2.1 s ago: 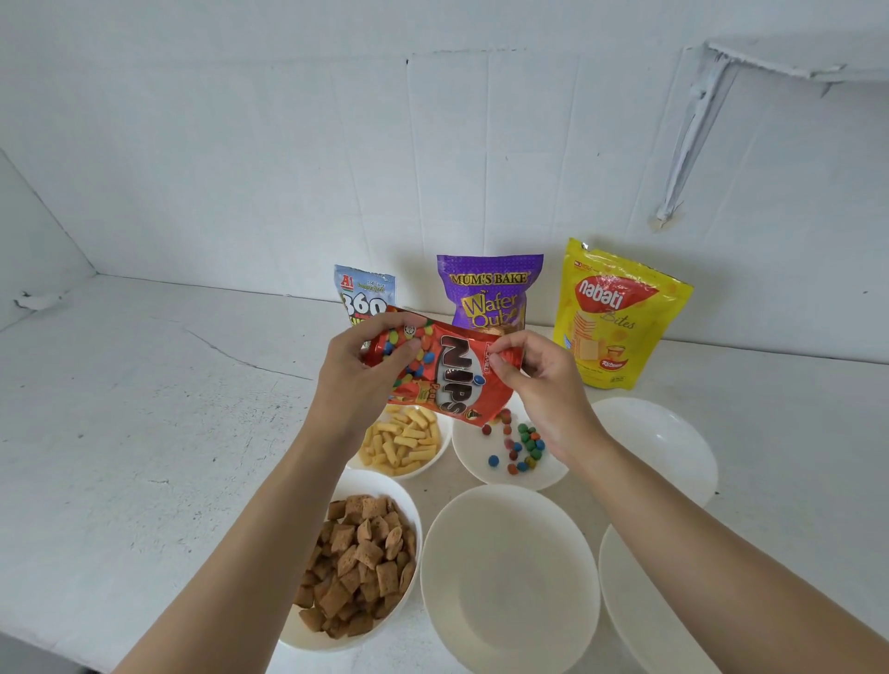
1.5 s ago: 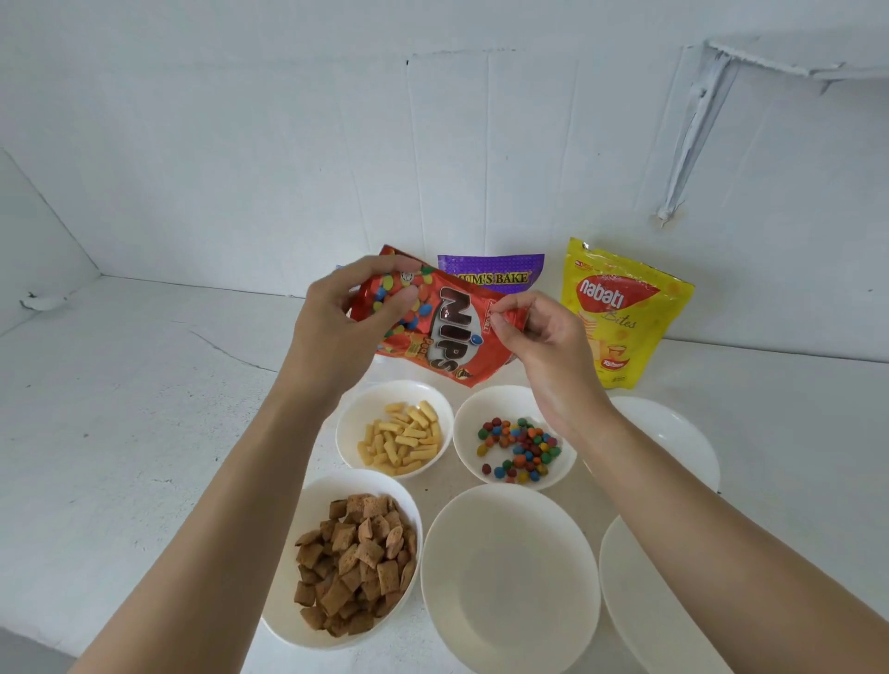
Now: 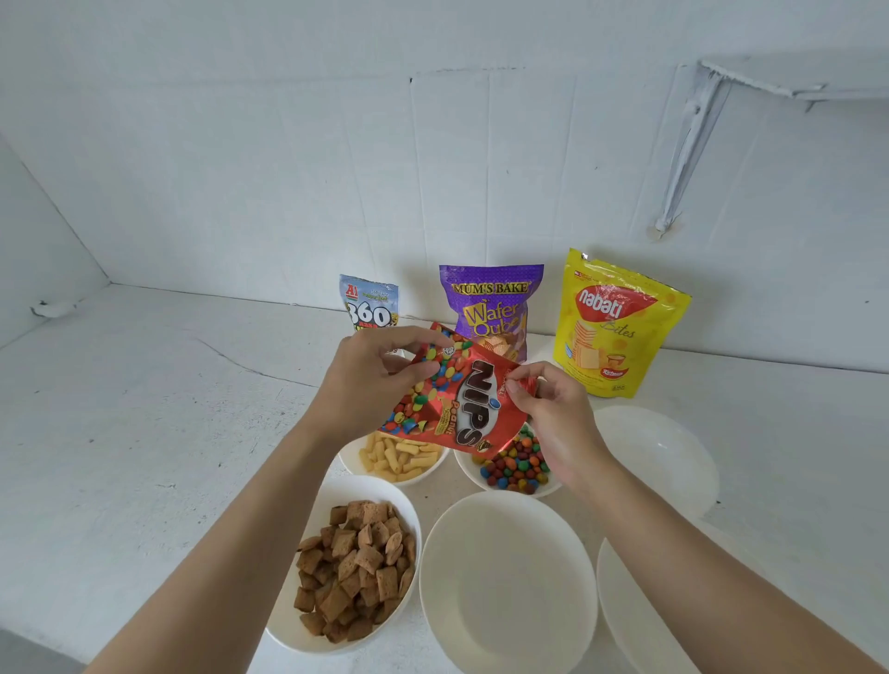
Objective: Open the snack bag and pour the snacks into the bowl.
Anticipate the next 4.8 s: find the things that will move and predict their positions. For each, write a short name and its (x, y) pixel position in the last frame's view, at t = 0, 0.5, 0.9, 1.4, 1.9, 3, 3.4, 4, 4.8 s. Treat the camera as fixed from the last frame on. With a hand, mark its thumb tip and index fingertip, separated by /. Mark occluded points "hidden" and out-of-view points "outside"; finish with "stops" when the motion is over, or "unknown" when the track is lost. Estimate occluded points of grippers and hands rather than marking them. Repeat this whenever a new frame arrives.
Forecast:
red Nips candy bag: (456, 393) (464, 368) (462, 378) (469, 373) (473, 369) (496, 348) (495, 366) (485, 371) (377, 428)
left hand: (430, 359)/(447, 344) (424, 359)/(442, 320) (430, 363)/(444, 330) (447, 375)/(451, 329) (444, 384)/(466, 322) (465, 379)/(485, 351) (464, 396)/(472, 371) (433, 373)/(434, 369) (293, 394)/(272, 376)
right hand: (504, 385)/(507, 380) (514, 364)/(516, 357) (488, 384)/(509, 372) (497, 382)/(519, 369) (499, 380)/(524, 368) (497, 371)/(509, 363) (508, 383)/(515, 364) (494, 394)/(498, 361) (413, 360)/(411, 338)

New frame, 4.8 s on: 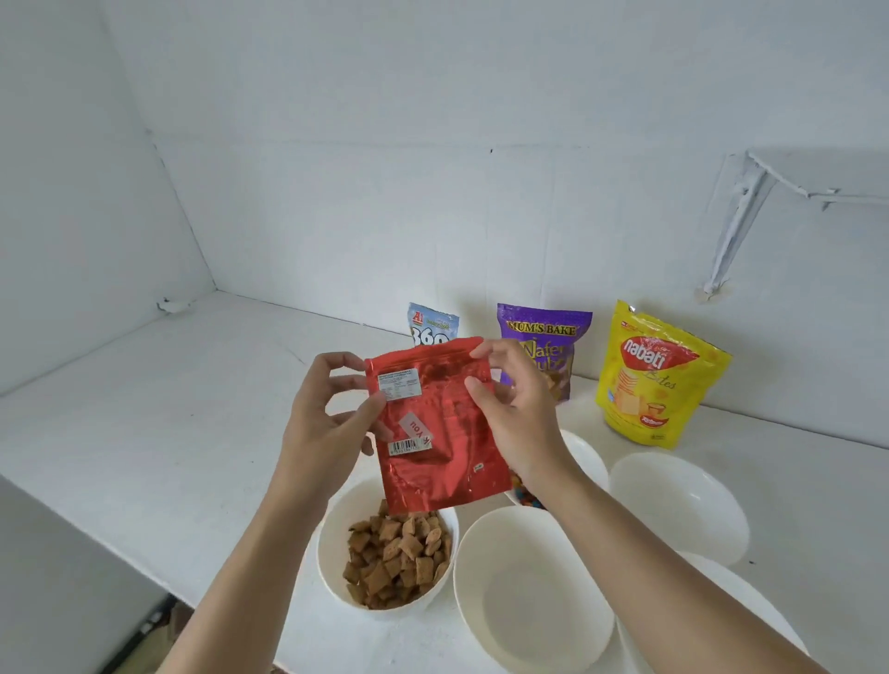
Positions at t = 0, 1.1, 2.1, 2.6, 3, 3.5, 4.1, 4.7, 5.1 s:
red Nips candy bag: (438, 424) outside outside outside hidden hidden hidden hidden hidden
light blue 360 Kuaci sunflower seed bag: (433, 333) (433, 333) (433, 333) (433, 333) (433, 333) (433, 333) (433, 333) (429, 354) (379, 349)
left hand: (377, 388)/(364, 372) outside outside outside (49, 438)/(50, 443) (352, 344)/(354, 347) (403, 323)/(406, 323) (408, 329)/(411, 326) (348, 319)/(350, 310)
right hand: (471, 375)/(473, 356) outside outside outside (157, 412)/(153, 408) (439, 338)/(439, 342) (437, 335)/(435, 333) (439, 337)/(435, 327) (411, 336)/(393, 323)

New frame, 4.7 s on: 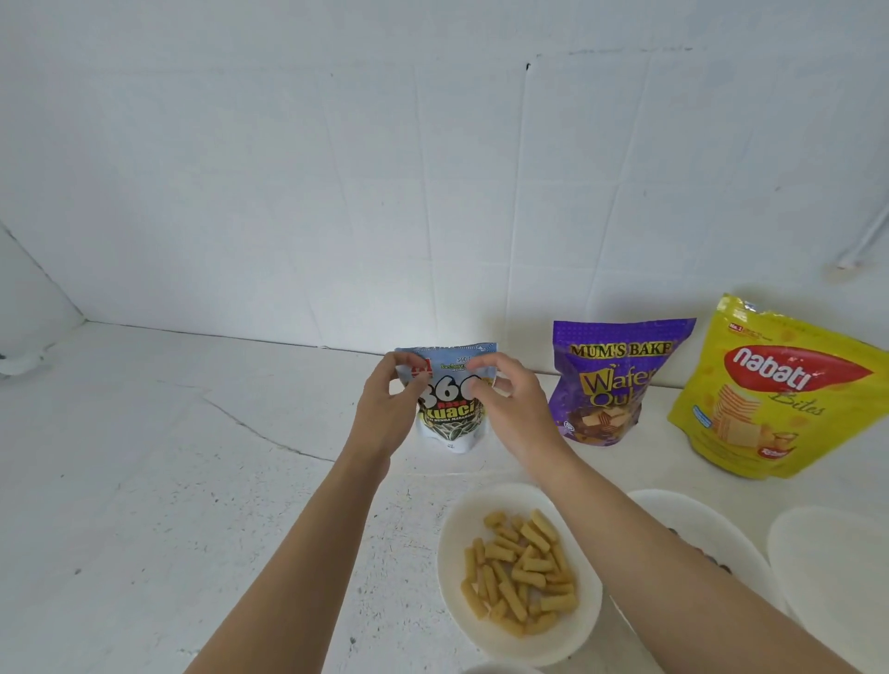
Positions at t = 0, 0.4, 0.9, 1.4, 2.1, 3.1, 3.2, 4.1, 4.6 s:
light blue 360 Kuaci sunflower seed bag: (449, 397) (384, 417) (319, 560) (321, 584) (307, 598) (317, 623) (318, 622) (304, 608) (308, 616)
left hand: (419, 375)/(424, 370) (330, 394)/(331, 378) (226, 541)/(215, 539) (238, 560)/(240, 552) (219, 596)/(213, 593) (237, 632)/(258, 620) (236, 639)/(272, 624) (217, 572)/(260, 561) (216, 599)/(277, 559)
right hand: (471, 381)/(463, 368) (440, 401)/(415, 393) (355, 516)/(332, 511) (305, 558)/(283, 546) (253, 577)/(255, 579) (252, 631)/(269, 600) (252, 631)/(274, 593) (287, 639)/(308, 625) (285, 644)/(306, 636)

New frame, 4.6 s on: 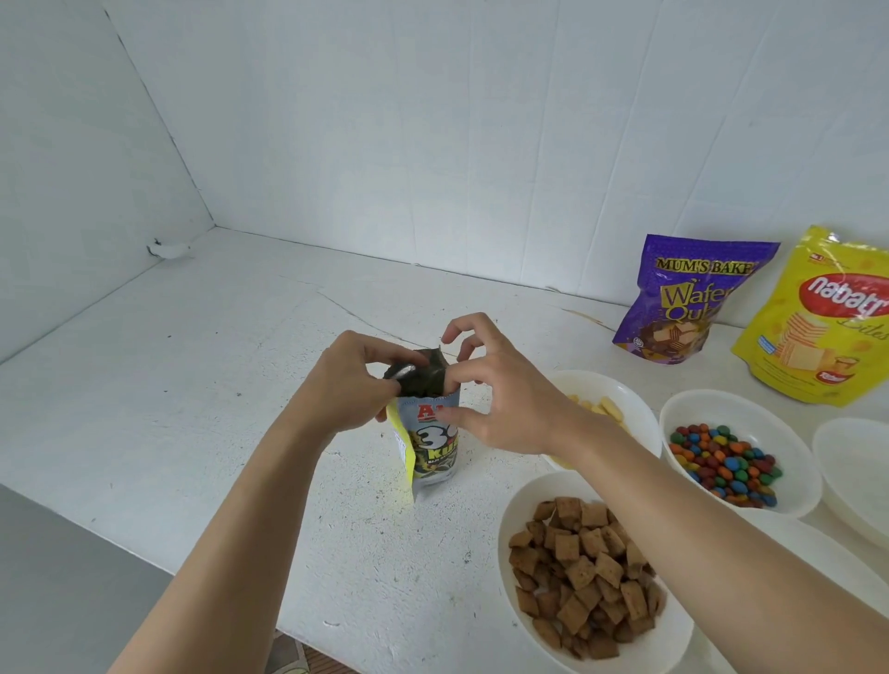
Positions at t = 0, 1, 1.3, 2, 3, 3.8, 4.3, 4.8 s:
light blue 360 Kuaci sunflower seed bag: (426, 431) (434, 432) (433, 433) (458, 380) (476, 344) (700, 346) outside outside
left hand: (383, 385)/(429, 362) (398, 375)/(429, 368) (390, 378)/(424, 369) (425, 379)/(424, 342) (424, 361)/(437, 331) (616, 329)/(632, 313) (840, 352)/(855, 340) outside
right hand: (435, 414)/(451, 410) (448, 420)/(458, 406) (427, 426)/(438, 417) (462, 307)/(475, 319) (515, 270)/(526, 257) (756, 281)/(762, 267) outside outside

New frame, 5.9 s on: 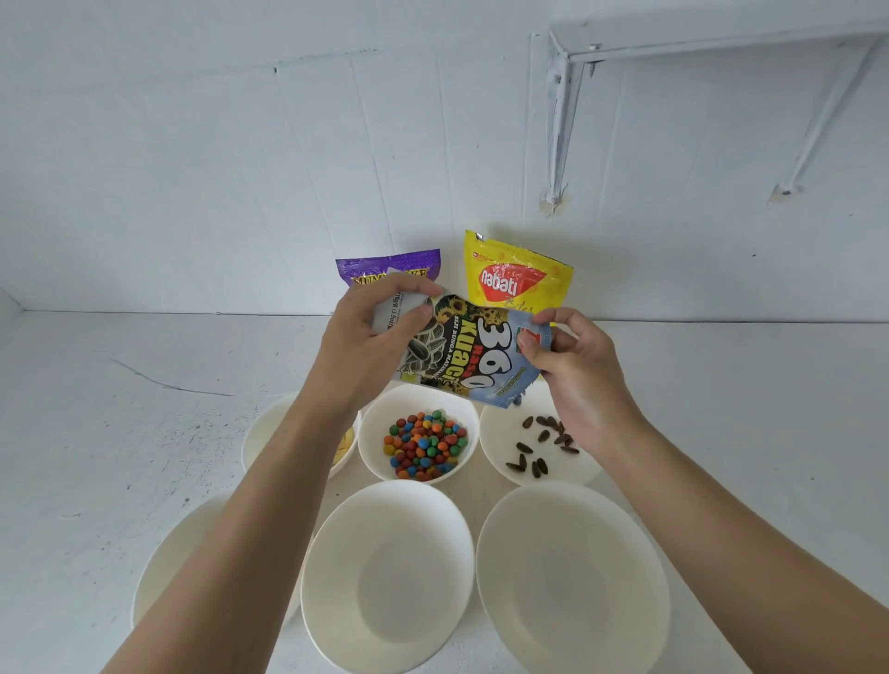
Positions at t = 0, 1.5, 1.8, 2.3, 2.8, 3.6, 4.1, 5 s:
light blue 360 Kuaci sunflower seed bag: (465, 347) (469, 328) (469, 300) (476, 324) (480, 265) (505, 320) (504, 343) (502, 298)
left hand: (426, 299)/(441, 290) (437, 282)/(443, 268) (442, 240)/(443, 231) (457, 261)/(467, 254) (460, 194)/(459, 168) (475, 314)/(500, 269) (470, 309)/(490, 297) (449, 279)/(464, 258)
right hand: (518, 340)/(532, 325) (529, 334)/(546, 321) (534, 316)/(554, 306) (536, 342)/(554, 334) (550, 297)/(574, 287) (552, 345)/(575, 339) (525, 353)/(554, 343) (537, 352)/(537, 339)

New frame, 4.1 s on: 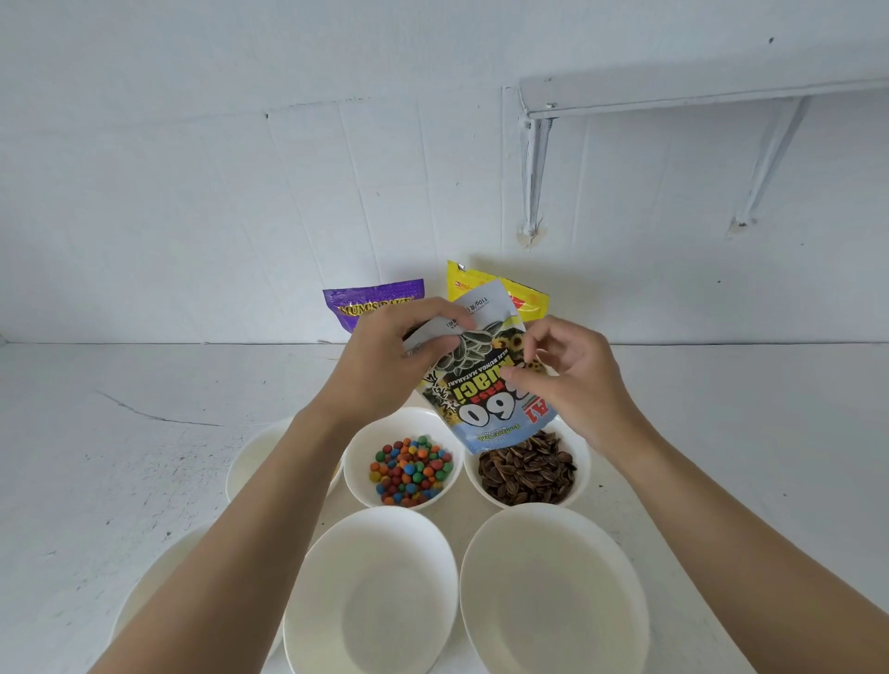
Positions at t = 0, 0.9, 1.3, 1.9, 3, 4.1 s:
light blue 360 Kuaci sunflower seed bag: (482, 368) (480, 326) (455, 331) (449, 371) hidden outside
left hand: (449, 337)/(467, 326) (429, 309)/(442, 290) (404, 329)/(405, 310) (427, 412)/(400, 360) outside outside
right hand: (502, 378)/(528, 368) (515, 376)/(514, 364) (491, 396)/(500, 375) (502, 350)/(514, 330) outside outside

